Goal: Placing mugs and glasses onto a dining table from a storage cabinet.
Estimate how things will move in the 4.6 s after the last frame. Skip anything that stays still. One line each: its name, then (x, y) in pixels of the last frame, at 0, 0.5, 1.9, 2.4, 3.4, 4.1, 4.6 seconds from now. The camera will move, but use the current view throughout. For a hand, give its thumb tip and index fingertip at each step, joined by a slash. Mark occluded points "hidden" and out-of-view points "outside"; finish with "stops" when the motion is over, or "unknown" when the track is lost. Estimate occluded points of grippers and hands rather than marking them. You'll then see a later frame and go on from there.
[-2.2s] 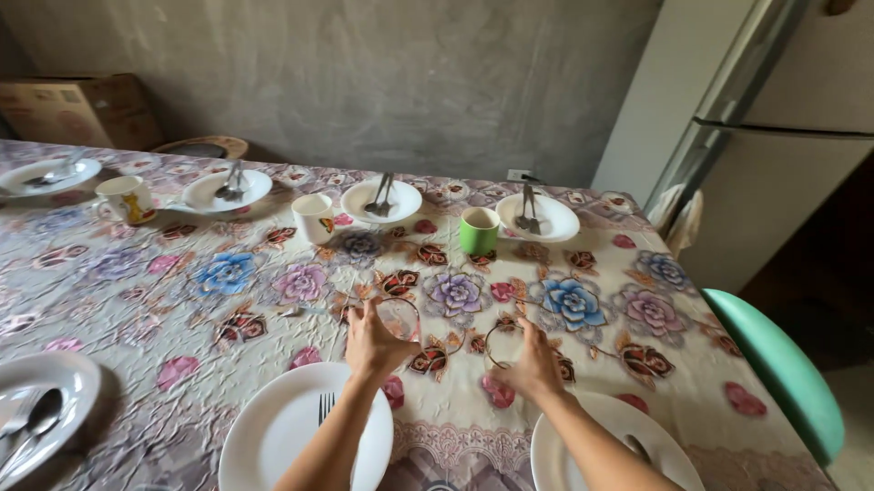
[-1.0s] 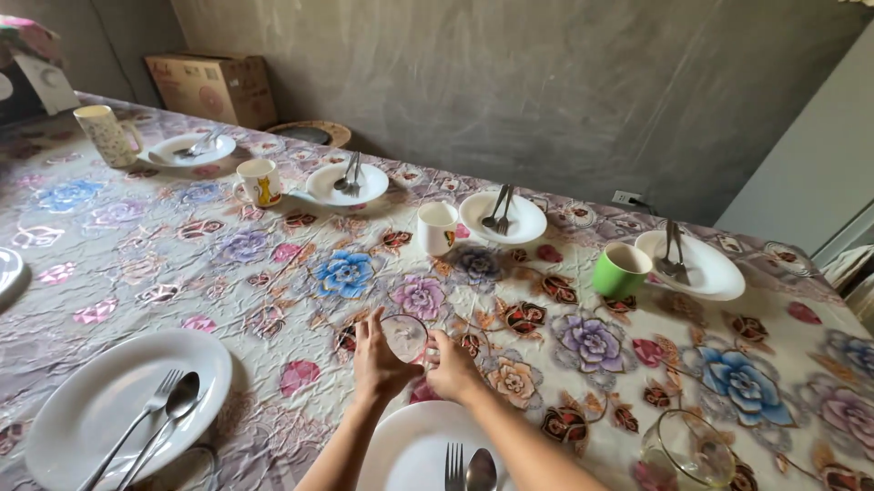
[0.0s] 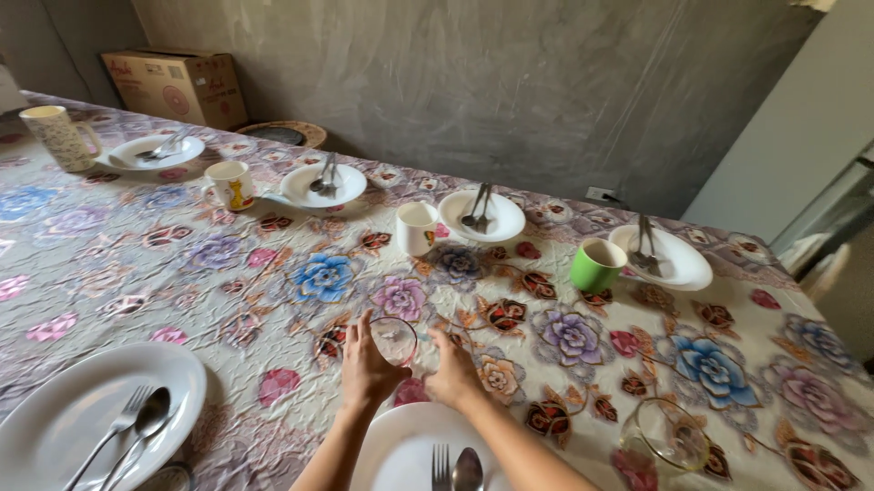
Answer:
pink-tinted clear glass: (392, 342) (473, 275) (569, 314) (551, 308) (501, 295) (491, 329) hidden
yellow-tinted clear glass: (665, 438) (665, 438) (805, 397) outside outside outside hidden
left hand: (407, 375)/(368, 311) (481, 311)/(458, 237) (574, 352)/(539, 277) (556, 347)/(523, 272) (515, 335)/(483, 247) (503, 264)/(500, 270) (796, 356)/(777, 356)
right hand: (427, 377)/(429, 330) (530, 336)/(566, 299) (693, 402)/(767, 363) (588, 355)/(621, 300) (527, 341)/(521, 300) (702, 378)/(693, 353) outside

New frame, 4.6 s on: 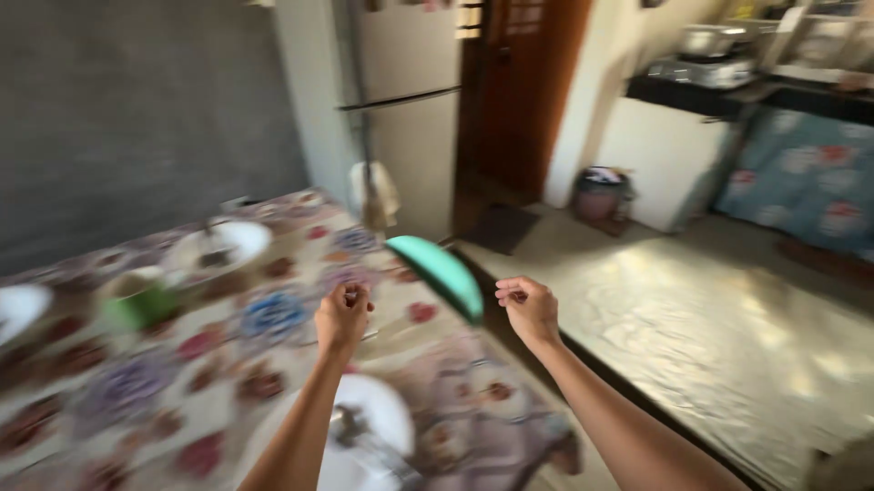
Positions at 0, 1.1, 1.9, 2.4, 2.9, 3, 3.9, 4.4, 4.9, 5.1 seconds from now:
terracotta mug with white interior: hidden (852, 96) (852, 96) (852, 96) (852, 96) (852, 96) (852, 96) (831, 118) (825, 123) (824, 132)
left hand: (362, 288)/(361, 292) (589, 171)/(589, 177) (727, 130)/(728, 137) (791, 100)/(792, 105) (808, 94)/(809, 98) (815, 91)/(816, 94) (820, 102)/(822, 106) (814, 121)/(816, 126) (808, 127)/(809, 132) (804, 124)/(805, 129)
right hand: (512, 295)/(499, 285) (712, 206)/(710, 201) (835, 149)/(834, 147) outside outside outside outside (845, 138)/(848, 139) (828, 141)/(833, 148) (830, 151)/(834, 156)

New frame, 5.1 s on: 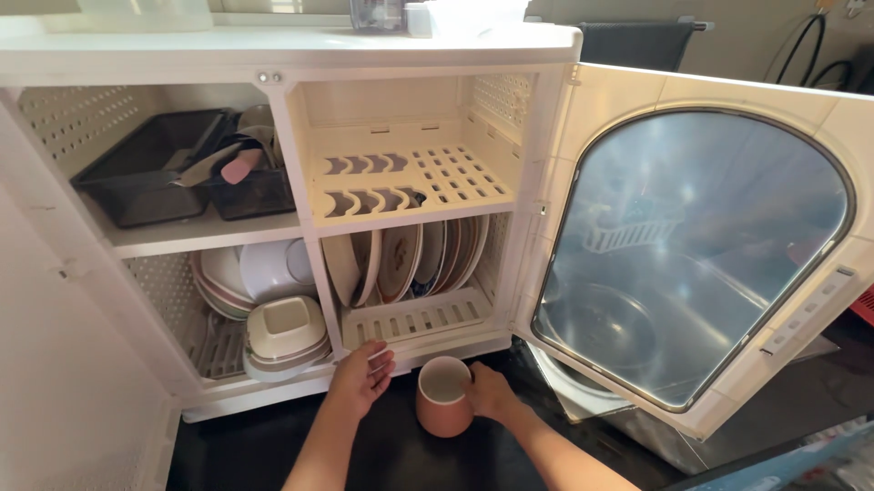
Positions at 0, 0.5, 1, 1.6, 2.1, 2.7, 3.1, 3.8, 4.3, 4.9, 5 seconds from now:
terracotta mug with white interior: (445, 397) (474, 343) (565, 334) outside outside outside outside outside hidden hidden hidden
left hand: (375, 343)/(384, 346) (369, 299)/(376, 302) (458, 277)/(464, 279) (584, 299)/(590, 303) (712, 337)/(716, 285) (691, 344)/(690, 286) (707, 344)/(685, 293) (866, 462)/(840, 464) outside unknown
right hand: (463, 379)/(470, 375) (484, 313)/(495, 311) (568, 285)/(575, 279) (735, 357)/(754, 332) (832, 415)/(847, 378) (846, 416)/(861, 386) (860, 428)/(873, 402) outside unknown

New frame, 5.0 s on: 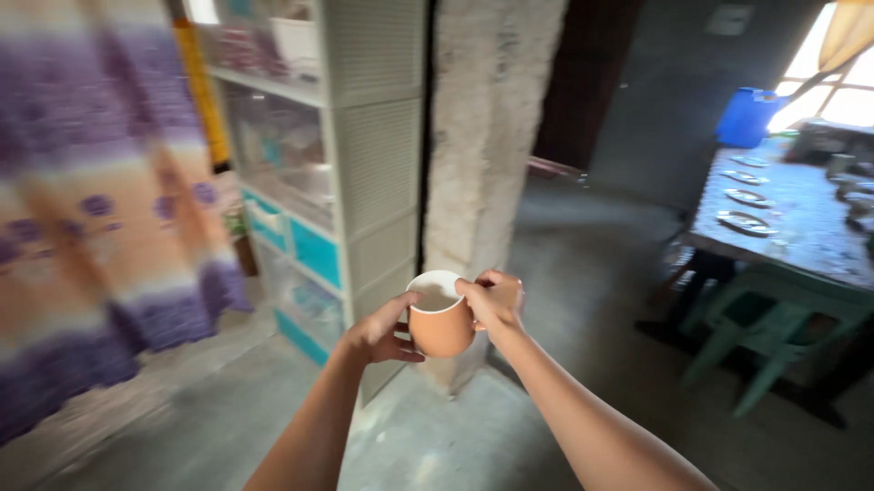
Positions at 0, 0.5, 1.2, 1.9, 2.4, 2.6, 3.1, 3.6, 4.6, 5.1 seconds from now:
terracotta mug with white interior: (441, 314) (578, 273) (619, 226) (683, 177) (670, 166) (662, 160) (672, 150) (712, 146) (818, 184) (817, 204)
left hand: (419, 297)/(419, 301) (570, 251)/(564, 266) (616, 207)/(614, 217) (681, 157)/(676, 168) (668, 154)/(658, 164) (660, 149)/(653, 158) (671, 141)/(664, 152) (710, 137)/(708, 145) (824, 177)/(828, 185) (823, 199)/(829, 205)
right hand: (459, 285)/(468, 293) (608, 248)/(612, 258) (643, 213)/(645, 216) (705, 166)/(701, 170) (689, 157)/(688, 159) (678, 152)/(677, 152) (688, 139)/(689, 140) (726, 137)/(727, 139) (834, 178)/(842, 181) (830, 202)/(838, 204)

